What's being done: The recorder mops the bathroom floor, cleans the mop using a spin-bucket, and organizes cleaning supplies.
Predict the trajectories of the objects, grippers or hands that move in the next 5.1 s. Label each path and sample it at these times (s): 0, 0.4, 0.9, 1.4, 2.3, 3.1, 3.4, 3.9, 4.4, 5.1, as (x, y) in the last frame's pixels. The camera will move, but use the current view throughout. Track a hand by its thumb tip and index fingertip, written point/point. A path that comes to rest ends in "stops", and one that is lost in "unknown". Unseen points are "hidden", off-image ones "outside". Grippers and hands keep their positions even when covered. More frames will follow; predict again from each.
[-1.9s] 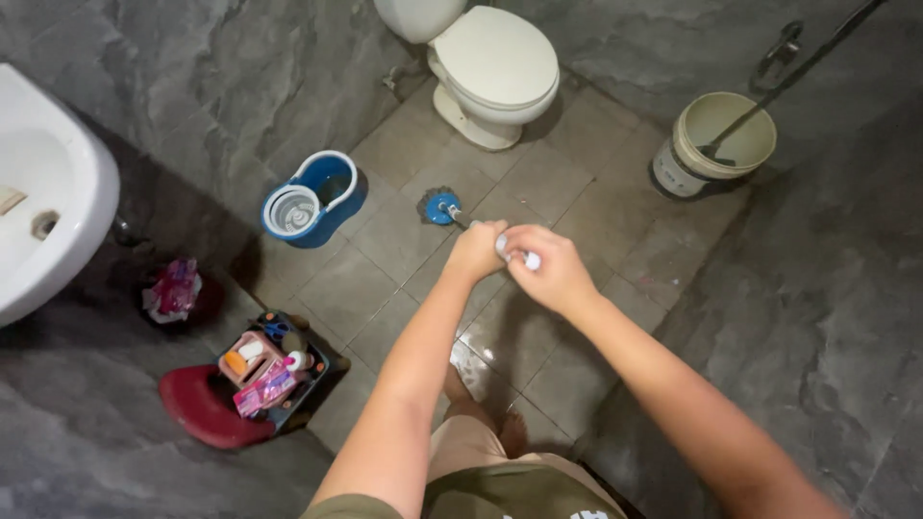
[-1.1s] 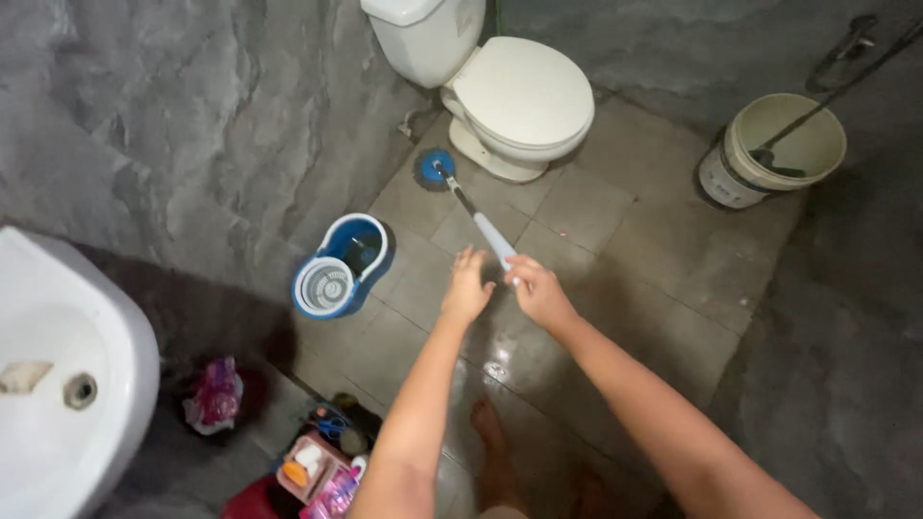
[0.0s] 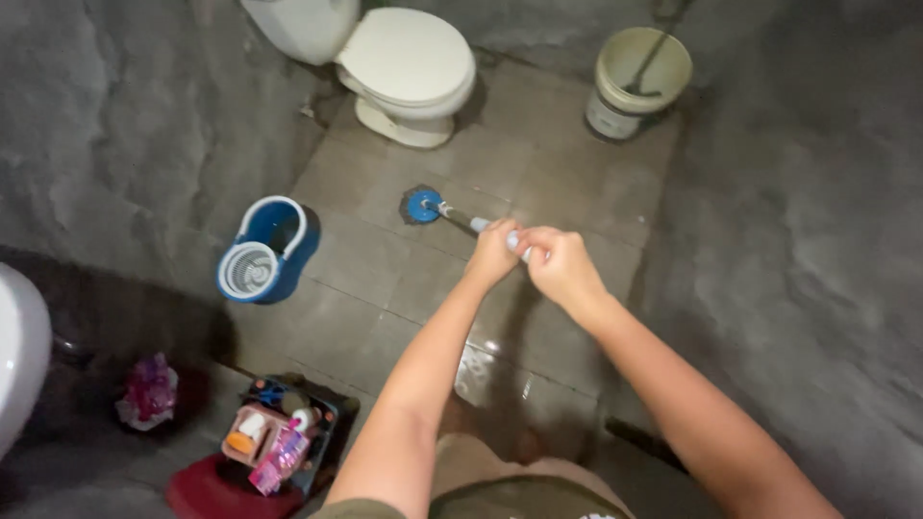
spin mop with blue head: (460, 218) (573, 257) (550, 144) (534, 54) (557, 239) (502, 194) (482, 110) (483, 77) (550, 217) (645, 335)
left hand: (523, 242)/(520, 232) (612, 295)/(610, 287) (549, 226)/(555, 191) (506, 158)/(506, 125) (597, 280)/(594, 268) (522, 259)/(528, 236) (481, 201)/(479, 165) (472, 183)/(468, 148) (590, 271)/(599, 239) (663, 401)/(677, 393)
right hand: (539, 248)/(520, 245) (633, 319)/(618, 311) (561, 224)/(554, 221) (545, 112)/(537, 110) (616, 296)/(596, 297) (514, 265)/(514, 259) (486, 174)/(487, 170) (495, 131)/(495, 126) (588, 267)/(592, 260) (680, 433)/(682, 416)

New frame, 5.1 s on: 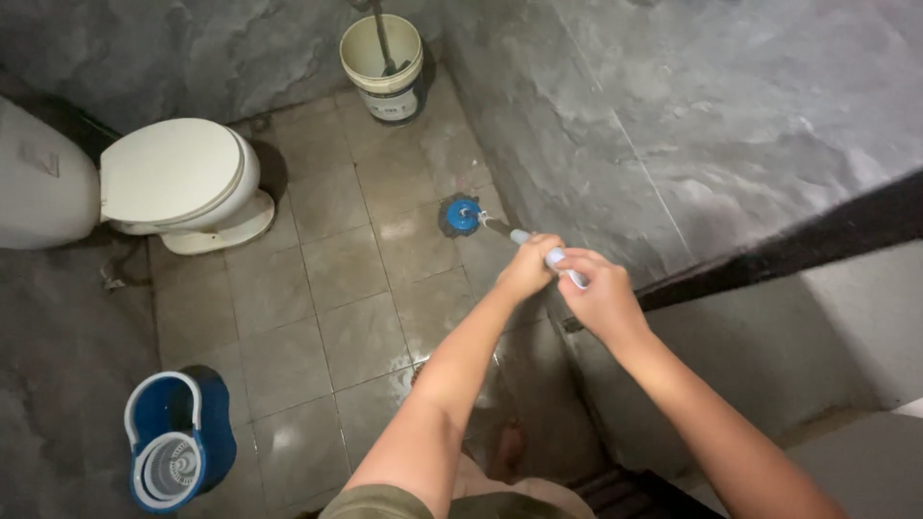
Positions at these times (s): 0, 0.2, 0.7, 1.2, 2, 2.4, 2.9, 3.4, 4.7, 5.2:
spin mop with blue head: (500, 228) (473, 192) (422, 97) (423, 101) (509, 243) (496, 215) (438, 103) (427, 85) (518, 218) (413, 132)
left hand: (560, 265)/(562, 252) (533, 247)/(530, 230) (402, 208)/(392, 173) (409, 205)/(398, 173) (569, 276)/(568, 266) (542, 264)/(544, 252) (438, 212)/(435, 175) (406, 205)/(396, 174) (549, 239)/(543, 218) (444, 194)/(441, 162)
right hand: (565, 275)/(558, 262) (521, 254)/(520, 243) (444, 163)/(444, 158) (437, 160)/(439, 149) (572, 294)/(565, 277) (538, 278)/(535, 257) (465, 162)/(467, 153) (454, 147)/(454, 129) (559, 230)/(560, 222) (443, 181)/(448, 169)

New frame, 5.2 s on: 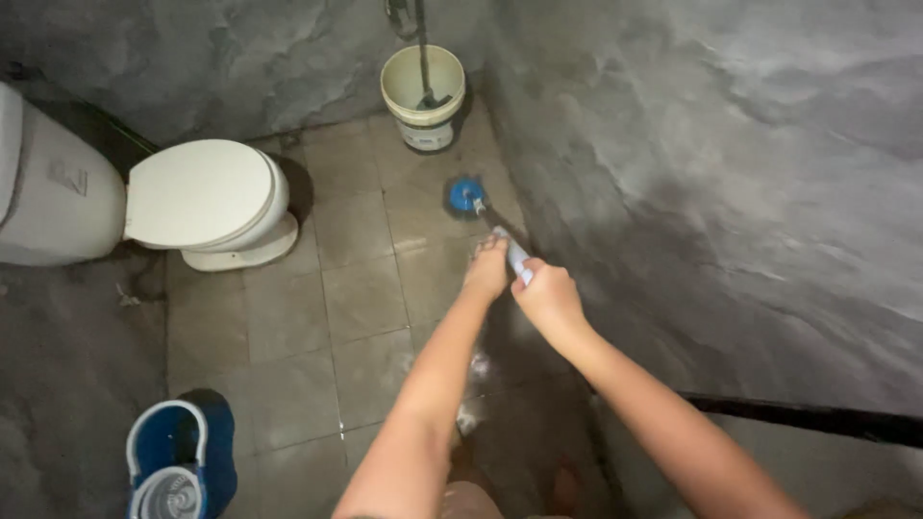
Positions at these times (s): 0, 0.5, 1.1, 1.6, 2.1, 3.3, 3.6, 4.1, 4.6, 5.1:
spin mop with blue head: (490, 219) (456, 187) (548, 348) (542, 360) (452, 214) (502, 473) (511, 477) (500, 310) (487, 350) (446, 346)
left hand: (504, 271)/(504, 237) (450, 296)/(439, 265) (603, 398)/(612, 360) (579, 413)/(581, 405) (420, 329)/(430, 294) outside outside (460, 449)/(471, 402) (470, 432)/(484, 387) (477, 416)/(487, 382)
right hand: (521, 278)/(525, 263) (469, 243)/(473, 232) (611, 417)/(607, 402) (587, 453)/(586, 439) (457, 279)/(468, 268) outside outside (497, 385)/(509, 373) (500, 439)/(512, 419) (478, 427)/(489, 411)

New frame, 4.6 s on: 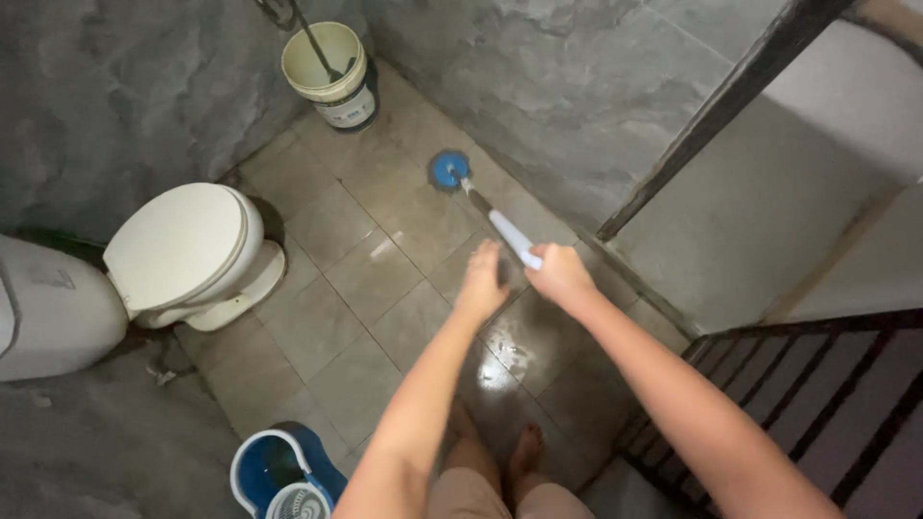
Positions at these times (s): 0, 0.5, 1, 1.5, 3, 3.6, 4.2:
spin mop with blue head: (482, 205) (447, 220) (371, 119) (368, 94) (318, 113) (304, 110) (451, 169)
left hand: (506, 285)/(496, 241) (504, 267)/(497, 234) (406, 226)/(384, 196) (407, 173)/(381, 143) (401, 215)/(371, 193) (383, 225)/(352, 210) (520, 176)/(483, 155)
right hand: (529, 267)/(532, 251) (505, 259)/(508, 247) (409, 159)/(414, 148) (402, 139)/(403, 127) (371, 137)/(369, 129) (361, 148)/(354, 138) (521, 163)/(505, 154)

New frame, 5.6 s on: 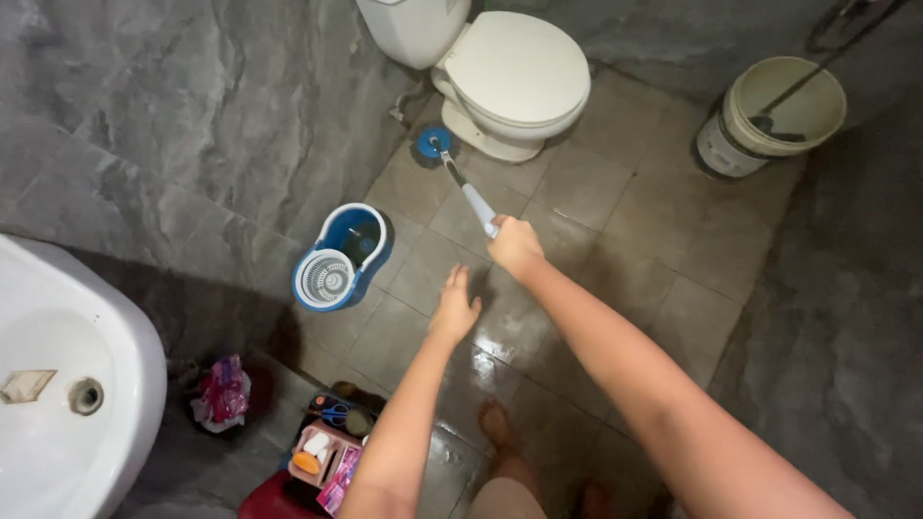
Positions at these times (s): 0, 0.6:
spin mop with blue head: (457, 174) (576, 298)
left hand: (478, 302)/(465, 265) (593, 367)/(592, 322)
right hand: (490, 240)/(494, 221) (670, 364)/(670, 341)

